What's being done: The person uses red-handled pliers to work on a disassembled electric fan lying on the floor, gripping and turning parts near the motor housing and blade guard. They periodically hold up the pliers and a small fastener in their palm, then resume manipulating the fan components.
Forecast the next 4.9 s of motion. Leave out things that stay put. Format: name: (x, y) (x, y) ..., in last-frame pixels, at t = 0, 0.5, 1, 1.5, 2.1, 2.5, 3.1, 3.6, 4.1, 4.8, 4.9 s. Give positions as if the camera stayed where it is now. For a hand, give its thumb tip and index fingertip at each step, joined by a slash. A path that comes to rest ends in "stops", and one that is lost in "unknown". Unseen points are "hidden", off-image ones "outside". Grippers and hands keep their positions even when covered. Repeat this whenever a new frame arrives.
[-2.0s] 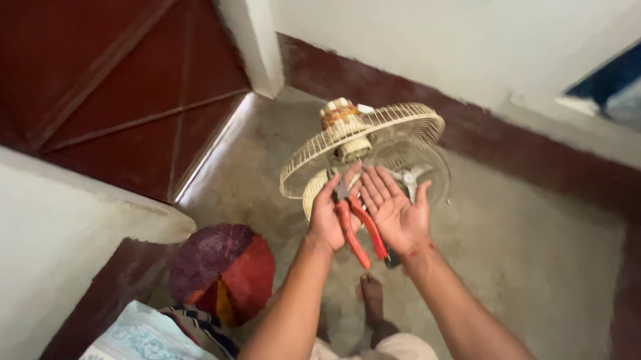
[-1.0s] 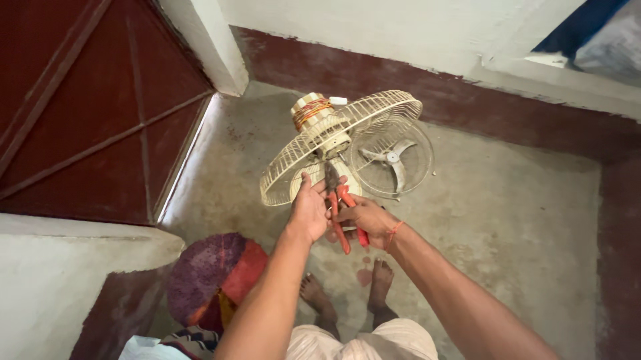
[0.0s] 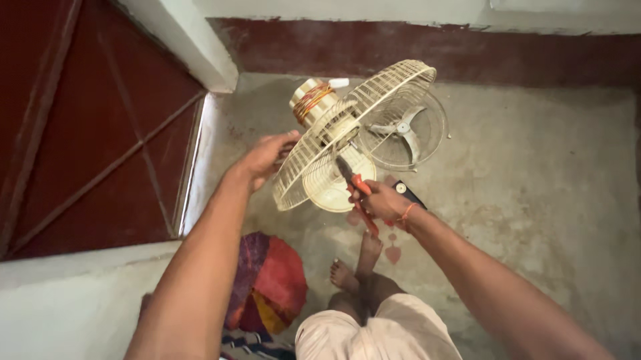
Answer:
red-handled pliers: (358, 190) (352, 185) (350, 183) (351, 182) (351, 181) (350, 174) (348, 189) (347, 183) (351, 180) (345, 190) (345, 190)
left hand: (294, 133)/(304, 140) (319, 137)/(328, 155) (318, 143)/(325, 151) stops
right hand: (363, 209)/(350, 193) (358, 206)/(344, 189) (353, 201)/(340, 185) (352, 201)/(346, 188) (352, 197)/(344, 184) (352, 204)/(354, 177) (348, 204)/(342, 191) (352, 197)/(338, 184) (355, 197)/(346, 187) (345, 204)/(339, 187) (349, 208)/(337, 190)

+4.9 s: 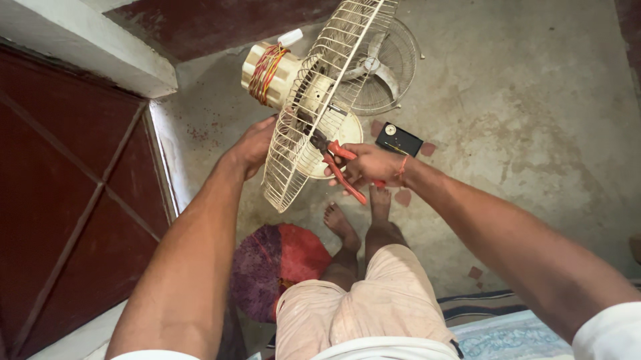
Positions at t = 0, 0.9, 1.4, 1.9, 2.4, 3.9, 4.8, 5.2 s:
red-handled pliers: (338, 160) (341, 151) (342, 147) (335, 140) (343, 150) (233, 135) (265, 171) (268, 168)
left hand: (288, 117)/(300, 120) (289, 118)/(300, 123) (288, 115)/(300, 123) (288, 118)/(299, 121) (254, 103)/(281, 115) (104, 74)/(239, 19) (280, 131)/(288, 133) (288, 133)/(291, 141)
right hand: (348, 178)/(329, 163) (356, 166)/(328, 153) (351, 163)/(335, 154) (351, 157)/(342, 134) (342, 168)/(338, 156) (503, 48)/(352, 40) (320, 128)/(313, 129) (318, 125)/(307, 122)

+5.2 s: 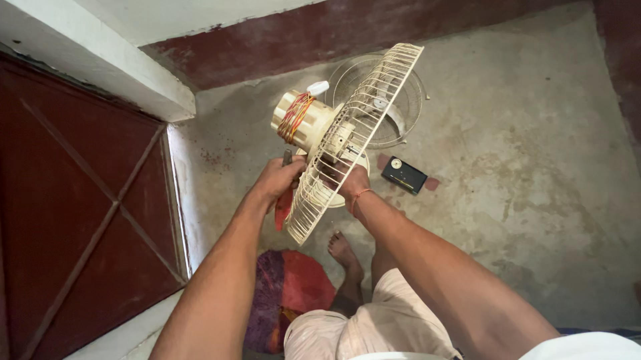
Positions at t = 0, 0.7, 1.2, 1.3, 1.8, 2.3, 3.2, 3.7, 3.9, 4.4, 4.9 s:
left hand: (304, 165)/(307, 172) (307, 162)/(312, 171) (307, 162)/(312, 167) (307, 160)/(313, 165) stops
right hand: (332, 159)/(321, 156) (326, 166)/(320, 155) (322, 165)/(317, 155) (324, 168)/(318, 155) (331, 155)/(322, 153) (327, 164)/(321, 155) (336, 162)/(330, 144) (334, 160)/(327, 142) (335, 157)/(328, 140) (336, 161)/(328, 144) (335, 160)/(328, 146)

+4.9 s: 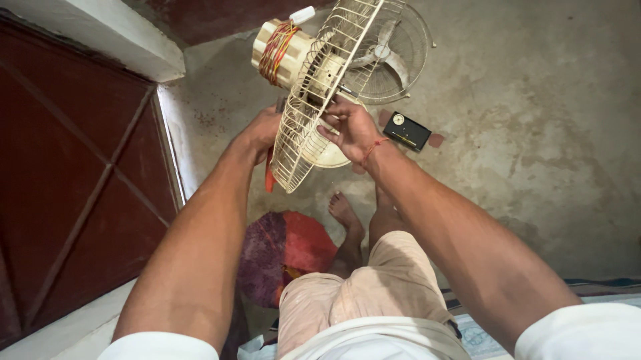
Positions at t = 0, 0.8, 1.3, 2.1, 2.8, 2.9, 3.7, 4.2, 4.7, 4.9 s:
right hand: (328, 109)/(321, 94) (335, 104)/(328, 98) (334, 100)/(331, 101) (334, 97)/(325, 99) (334, 94)/(326, 97) (338, 96)/(327, 95) (338, 92)/(327, 93) (334, 106)/(331, 106) (328, 112)/(316, 98) (329, 108)/(324, 92)

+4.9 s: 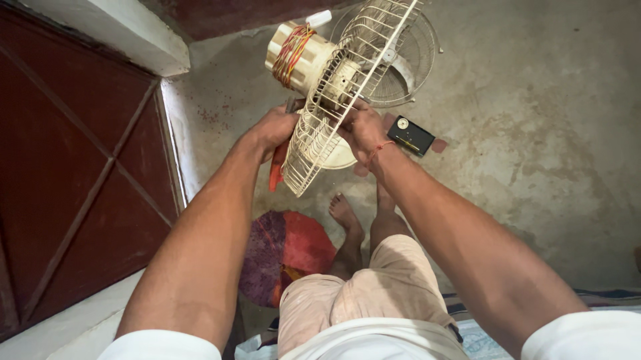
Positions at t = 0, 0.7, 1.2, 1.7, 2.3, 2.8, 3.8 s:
right hand: (338, 111)/(333, 94) (339, 101)/(328, 96) (332, 105)/(323, 102) (328, 108)/(323, 104) (329, 107)/(320, 103) (329, 106)/(321, 102) (341, 108)/(334, 105)

